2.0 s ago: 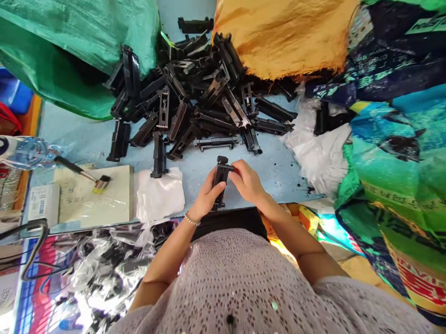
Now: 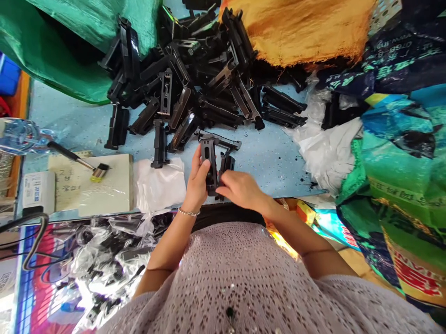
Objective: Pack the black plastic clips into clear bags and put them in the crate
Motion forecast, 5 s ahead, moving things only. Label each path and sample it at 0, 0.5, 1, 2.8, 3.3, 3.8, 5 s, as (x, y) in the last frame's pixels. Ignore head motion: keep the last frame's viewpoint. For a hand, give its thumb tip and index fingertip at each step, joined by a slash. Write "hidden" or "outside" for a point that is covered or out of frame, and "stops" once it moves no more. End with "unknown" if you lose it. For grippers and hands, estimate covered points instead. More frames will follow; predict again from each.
black plastic clip: (210, 165) (215, 174) (235, 171) stops
black plastic clip: (223, 142) (212, 137) (214, 154) hidden (223, 173) stops
black plastic clip: hidden hidden hidden (203, 166) (201, 171) (209, 179) (209, 179)
black plastic clip: hidden hidden hidden (258, 107) (256, 102) (219, 158) hidden
left hand: (209, 161)/(204, 145) (216, 176)/(207, 161) (221, 159)/(216, 138) (205, 157)/(215, 155) (205, 176)/(194, 159) (226, 161)/(224, 153) unknown
right hand: (217, 180)/(225, 185) (227, 142)/(226, 139) (228, 154)/(228, 155) (211, 185)/(217, 186) (257, 113)/(261, 111) (238, 168)/(234, 168) (248, 167)/(239, 154)

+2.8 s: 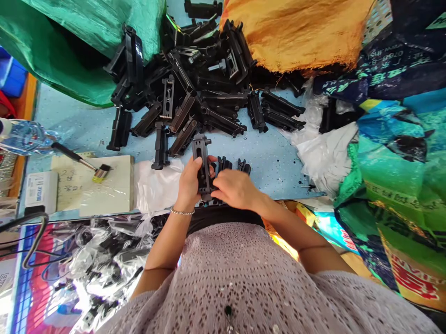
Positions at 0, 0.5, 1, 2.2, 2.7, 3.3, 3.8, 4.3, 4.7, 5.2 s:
black plastic clip: (203, 167) (201, 173) (208, 180) stops
black plastic clip: (256, 111) (255, 106) (218, 159) hidden (181, 162) (147, 130) (167, 163) (174, 197) (179, 182) (123, 284)
clear plastic bag: hidden hidden hidden hidden hidden hidden (162, 186) (151, 191) (157, 178) (136, 255)
left hand: (205, 158)/(214, 156) (204, 178)/(195, 161) (225, 163)/(223, 155) unknown
right hand: (211, 186)/(217, 187) (256, 117)/(260, 114) (236, 169)/(233, 169) (246, 169)/(238, 156) (190, 173)/(182, 181) (158, 138)/(161, 147) (175, 169)/(174, 177) (184, 201)/(186, 209) (186, 185)/(187, 196) (201, 194)/(198, 194)

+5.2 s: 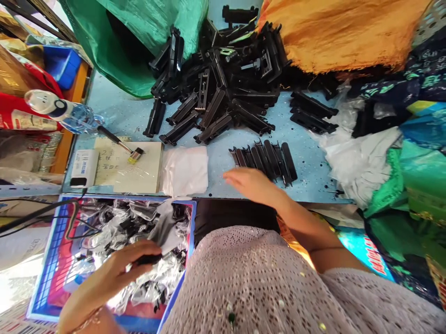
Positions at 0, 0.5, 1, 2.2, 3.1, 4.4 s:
black plastic clip: (259, 160) (259, 160) (259, 160) (259, 160) (230, 163) (206, 168)
black plastic clip: (241, 160) (241, 160) (222, 155) (200, 173) (152, 219) hidden
black plastic clip: (148, 255) (147, 241) hidden hidden hidden hidden
clear plastic bag: (160, 232) (150, 243) hidden hidden hidden hidden
clear plastic bag: hidden (187, 171) (189, 167) (197, 164) (161, 211) hidden
clear plastic bag: hidden hidden hidden hidden (187, 171) (197, 159)
left hand: (150, 257)/(159, 247) (140, 233)/(134, 244) (199, 168)/(197, 171) (204, 194)/(208, 176) (160, 212)/(162, 217) (201, 189)/(210, 171)
right hand: (227, 183)/(223, 182) (241, 164)/(231, 168) (226, 167)/(223, 163) (213, 204)/(200, 183) (241, 171)/(237, 160) (212, 168)/(206, 164)

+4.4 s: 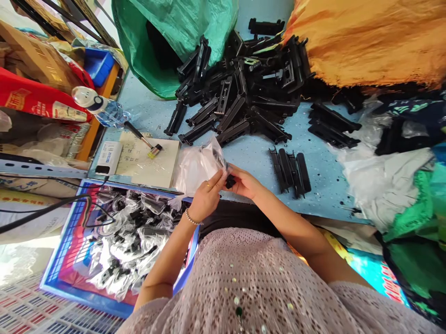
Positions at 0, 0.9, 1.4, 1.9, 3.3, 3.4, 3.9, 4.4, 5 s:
black plastic clip: (302, 173) (302, 173) (302, 173) (302, 173) (302, 173) (302, 173) (302, 173) (288, 175) (246, 149)
black plastic clip: (286, 171) (286, 171) (241, 153) (230, 150) (227, 162) (226, 165) (137, 236) (148, 234) hidden
clear plastic bag: hidden (201, 169) (201, 169) (207, 166) (225, 155) (224, 154) (147, 228) (150, 235) hidden
right hand: (226, 170)/(220, 165) (281, 160)/(267, 158) (244, 169)/(241, 163) (233, 157)/(226, 160) (226, 186)/(229, 165) (225, 194)/(223, 171) (286, 171)/(277, 161) (302, 165)/(294, 161) (253, 161)/(243, 162)

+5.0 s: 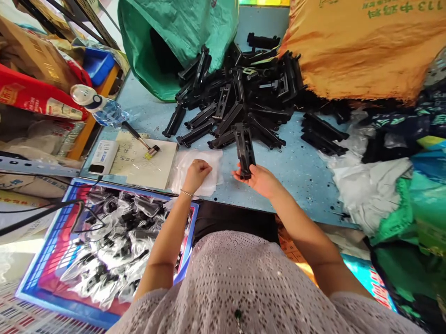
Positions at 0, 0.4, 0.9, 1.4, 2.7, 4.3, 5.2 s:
black plastic clip: (243, 151) (224, 147) (222, 171) (229, 170) hidden hidden hidden
clear plastic bag: (202, 170) (200, 170) (202, 172) (215, 159) hidden hidden hidden
left hand: (212, 169)/(211, 171) (199, 175)/(207, 172) (195, 183)/(202, 163) (212, 189)/(223, 175) (121, 215)/(117, 213) (167, 177)/(168, 156) (165, 187)/(169, 168)
right hand: (249, 165)/(239, 165) (225, 162)/(222, 162) (228, 177)/(225, 180) (234, 172)/(229, 171) (223, 189)/(221, 187) (193, 178)/(189, 164) (196, 163)/(191, 160)

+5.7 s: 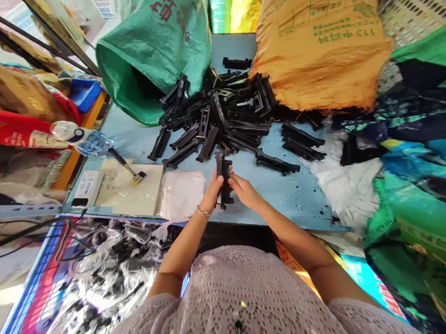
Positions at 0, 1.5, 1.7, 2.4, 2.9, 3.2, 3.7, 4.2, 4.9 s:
black plastic clip: (224, 179) (274, 205) stops
black plastic clip: (277, 163) (247, 178) (235, 175) (236, 188) (263, 198) stops
black plastic clip: (302, 150) (302, 150) (302, 150) (297, 137) (251, 174) (231, 174) (234, 183) (236, 186) (239, 190)
black plastic clip: hidden (251, 143) (251, 143) (251, 143) (251, 143) (251, 143) (246, 138) (246, 175) (227, 185)
right hand: (230, 177)/(224, 179) (255, 167)/(254, 172) (244, 178)/(243, 186) (299, 138)/(298, 136) (266, 163)/(263, 171) (232, 197)/(236, 202) (255, 147)/(255, 143) (250, 163)/(248, 165) (228, 154)/(230, 143)

